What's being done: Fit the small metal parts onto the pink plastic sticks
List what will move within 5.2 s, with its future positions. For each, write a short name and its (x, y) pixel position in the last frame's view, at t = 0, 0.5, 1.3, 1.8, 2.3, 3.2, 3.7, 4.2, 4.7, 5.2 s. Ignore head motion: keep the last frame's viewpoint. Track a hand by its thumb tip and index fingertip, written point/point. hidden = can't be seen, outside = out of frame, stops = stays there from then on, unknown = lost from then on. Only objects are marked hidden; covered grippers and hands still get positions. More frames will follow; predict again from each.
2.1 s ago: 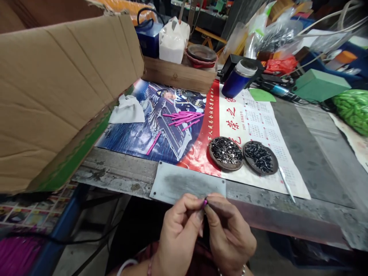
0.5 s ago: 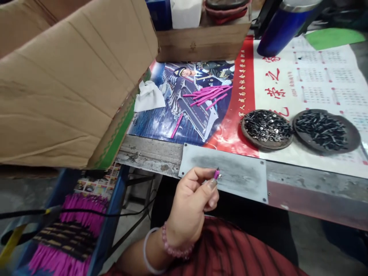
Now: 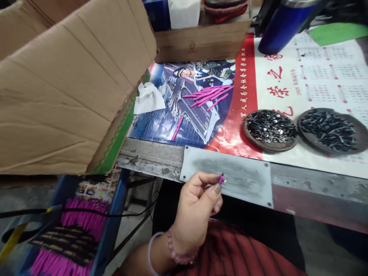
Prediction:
pink plastic stick: (221, 180) (219, 177) (224, 182) hidden hidden (239, 201) (238, 198) (238, 194) (237, 191) hidden
left hand: (222, 182)/(220, 179) (216, 179)/(219, 178) (219, 188)/(227, 188) (223, 193)/(233, 196) (229, 199)/(240, 203) (232, 201)/(237, 205) (211, 176)/(222, 181) (220, 180)/(230, 186) (238, 197)/(240, 196) (232, 204)/(241, 197)

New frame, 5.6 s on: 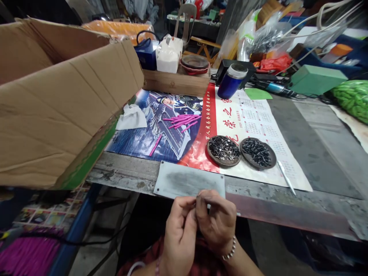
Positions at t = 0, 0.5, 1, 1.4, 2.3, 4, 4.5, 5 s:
pink plastic stick: hidden hidden hidden (200, 208) (199, 207) (151, 144) stops
left hand: (194, 207)/(199, 203) (194, 210)/(200, 207) (194, 210)/(201, 207) (196, 212)/(204, 207) (194, 210)/(200, 211) unknown
right hand: (200, 200)/(201, 202) (200, 201)/(204, 196) (200, 202)/(203, 202) (220, 183)/(205, 190) (204, 197)/(210, 210) (209, 191)/(206, 198) (207, 193)/(206, 199) (207, 194)/(204, 201)

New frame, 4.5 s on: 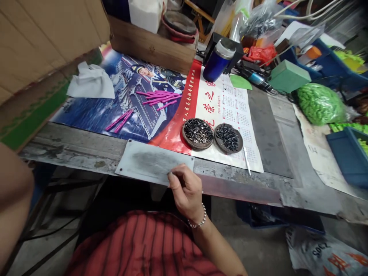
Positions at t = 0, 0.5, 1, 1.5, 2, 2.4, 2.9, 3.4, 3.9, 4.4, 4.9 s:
pink plastic stick: hidden hidden hidden (168, 139) (154, 166) (162, 183) (164, 188) (160, 186) (159, 184) (169, 189) (167, 189)
right hand: (170, 174)/(169, 180) (170, 175)/(166, 181) (169, 177)/(166, 182) (176, 174)/(173, 175) (166, 181)/(167, 173) (179, 181)/(181, 187) (198, 157)/(197, 159) (202, 139)/(203, 144) (204, 136)/(204, 140) (180, 171)/(183, 175) (174, 186)/(177, 192)

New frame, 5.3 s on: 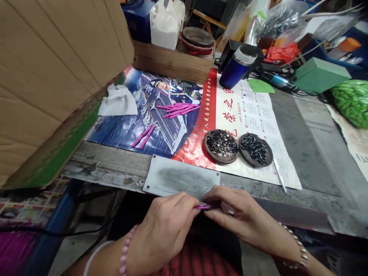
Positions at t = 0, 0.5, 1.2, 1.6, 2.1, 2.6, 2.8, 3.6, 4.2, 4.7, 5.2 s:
pink plastic stick: (202, 207) (201, 209) (201, 207) (193, 207) (197, 210) (202, 208) (203, 208) (195, 195) (203, 193) (200, 190) (204, 194)
left hand: (196, 209)/(201, 213) (194, 211)/(200, 213) (189, 212)/(203, 211) (185, 209)/(197, 209) (191, 211)/(202, 213) (195, 210)/(206, 213) (197, 209)/(207, 211) (192, 197)/(195, 194) (204, 194)/(203, 194) (203, 192)/(201, 190) (202, 201)/(206, 198)
right hand: (206, 213)/(202, 210) (207, 205)/(214, 218) (204, 197)/(210, 210) (226, 163)/(224, 159) (223, 161)/(222, 155) (224, 162)/(225, 161) (224, 161)/(227, 161) (202, 197)/(204, 201) (215, 196)/(212, 192) (208, 195)/(208, 195) (206, 199)/(207, 198)

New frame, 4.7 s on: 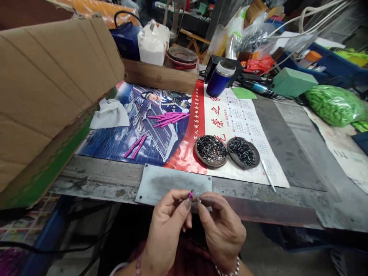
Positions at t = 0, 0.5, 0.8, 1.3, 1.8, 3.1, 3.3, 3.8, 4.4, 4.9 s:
pink plastic stick: (190, 196) (195, 200) (194, 203) (196, 208) (198, 214) hidden hidden (196, 221) (149, 194) (165, 199)
left hand: (193, 198)/(192, 197) (193, 207)/(197, 205) (192, 209)/(198, 210) (191, 216)/(200, 221) (190, 221)/(201, 222) (191, 222)/(197, 227) (190, 224)/(197, 230) (189, 226)/(196, 230) (141, 197)/(154, 195) (158, 194)/(171, 197)
right hand: (200, 201)/(199, 201) (197, 206)/(197, 204) (196, 206)/(195, 208) (201, 205)/(192, 211) (201, 216)/(196, 234) (200, 210)/(192, 220) (201, 212)/(195, 222) (205, 204)/(205, 205) (226, 199)/(236, 188) (216, 217)/(213, 219)

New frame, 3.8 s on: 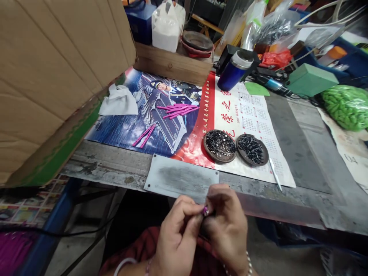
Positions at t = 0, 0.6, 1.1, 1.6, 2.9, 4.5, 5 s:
pink plastic stick: (205, 210) (157, 183) (173, 188) (191, 194) (194, 201) (191, 194) hidden
left hand: (198, 215)/(205, 219) (149, 185)/(162, 184) (166, 183)/(178, 187) (188, 196)/(192, 196) (188, 210)/(195, 209) (187, 201)/(193, 200) (150, 134)/(155, 128)
right hand: (216, 195)/(214, 196) (235, 192)/(246, 182) (224, 208)/(221, 210) (198, 204)/(196, 208) (195, 199)/(198, 193) (196, 185)/(199, 199) (217, 184)/(212, 184)

